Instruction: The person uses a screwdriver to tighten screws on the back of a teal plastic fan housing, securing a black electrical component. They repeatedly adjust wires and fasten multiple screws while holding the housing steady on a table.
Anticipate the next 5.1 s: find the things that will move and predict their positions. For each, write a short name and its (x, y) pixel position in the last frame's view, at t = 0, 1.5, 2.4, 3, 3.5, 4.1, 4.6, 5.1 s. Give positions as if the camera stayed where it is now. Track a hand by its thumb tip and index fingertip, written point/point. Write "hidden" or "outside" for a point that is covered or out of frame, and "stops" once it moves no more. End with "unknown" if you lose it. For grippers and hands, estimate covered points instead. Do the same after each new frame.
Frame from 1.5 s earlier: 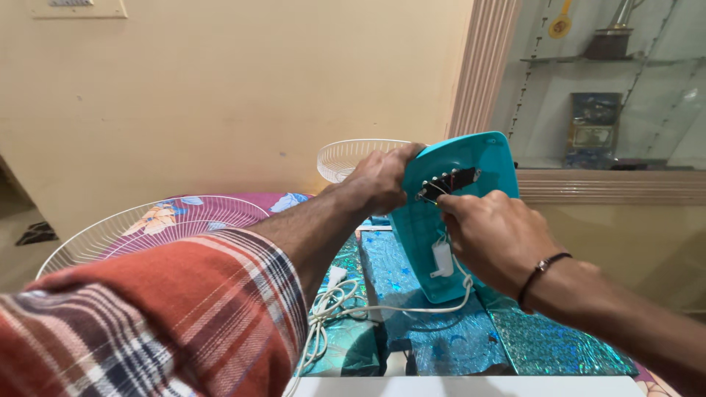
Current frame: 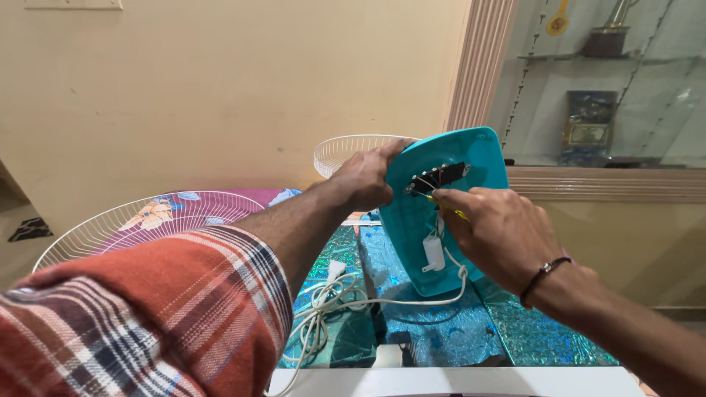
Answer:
yellow screwdriver: (452, 210) (452, 208) (429, 197) (428, 202) (431, 210) (449, 200) stops
right hand: (443, 214)/(439, 200) (443, 211)/(434, 192) (443, 212)/(433, 198) (432, 203)/(423, 214) (440, 200)/(421, 210) (443, 206)/(438, 191) stops

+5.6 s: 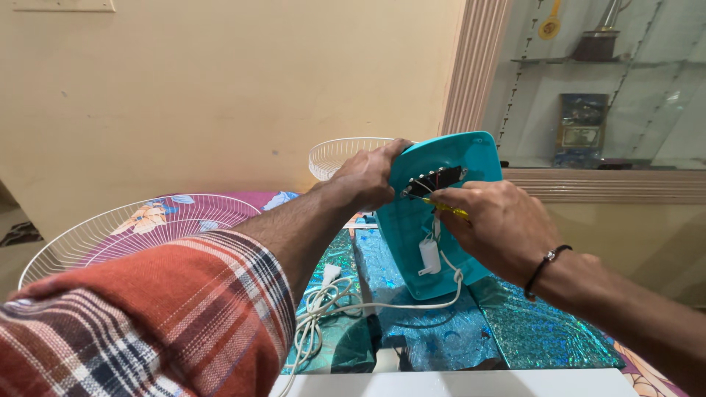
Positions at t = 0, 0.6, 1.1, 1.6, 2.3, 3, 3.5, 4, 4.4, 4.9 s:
yellow screwdriver: (447, 208) (426, 200) (424, 203) (449, 222) (556, 293) (522, 313) stops
left hand: (387, 194)/(408, 147) (389, 193)/(409, 148) (391, 192)/(408, 146) (388, 193)/(399, 145) (448, 254)/(453, 221) (454, 290)/(444, 255) (496, 303)/(482, 260) (480, 330)/(459, 267) (523, 316)/(500, 272) (689, 388)/(666, 365)
right hand: (438, 215)/(432, 198) (429, 204)/(432, 206) (433, 203)/(423, 215) (460, 210)/(438, 228) (546, 293)/(550, 295) (525, 316)/(532, 320) (602, 355)/(591, 355) (581, 345)/(569, 342) (646, 378)/(632, 377) outside

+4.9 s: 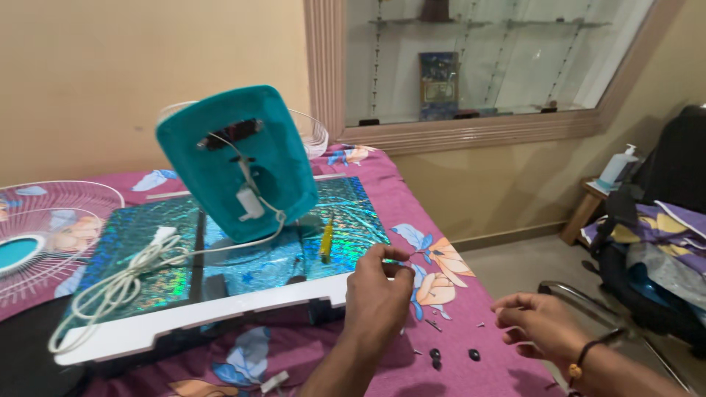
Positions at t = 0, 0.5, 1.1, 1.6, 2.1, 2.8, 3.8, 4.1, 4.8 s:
small metal screw: hidden hidden hidden hidden (422, 242) (379, 184) (274, 208) (300, 205) (319, 189)
white cylindrical capacitor: (250, 202) (250, 202) (250, 202) (250, 202) (250, 202) (250, 202) (250, 202) (250, 202) (264, 211)
left hand: (405, 269)/(401, 258) (414, 331)/(409, 307) (411, 327)/(416, 302) (416, 308)/(424, 294) (403, 250)/(398, 237) (371, 183)/(372, 180) (219, 224)/(218, 204) (232, 228)/(223, 215) (266, 204)/(260, 220)
right hand: (499, 317)/(494, 313) (476, 317)/(471, 313) (439, 314)/(433, 308) (439, 306)/(440, 308) (434, 236)/(427, 239) (395, 176)/(391, 158) (282, 209)/(281, 214) (304, 202)/(306, 204) (322, 187)/(326, 188)

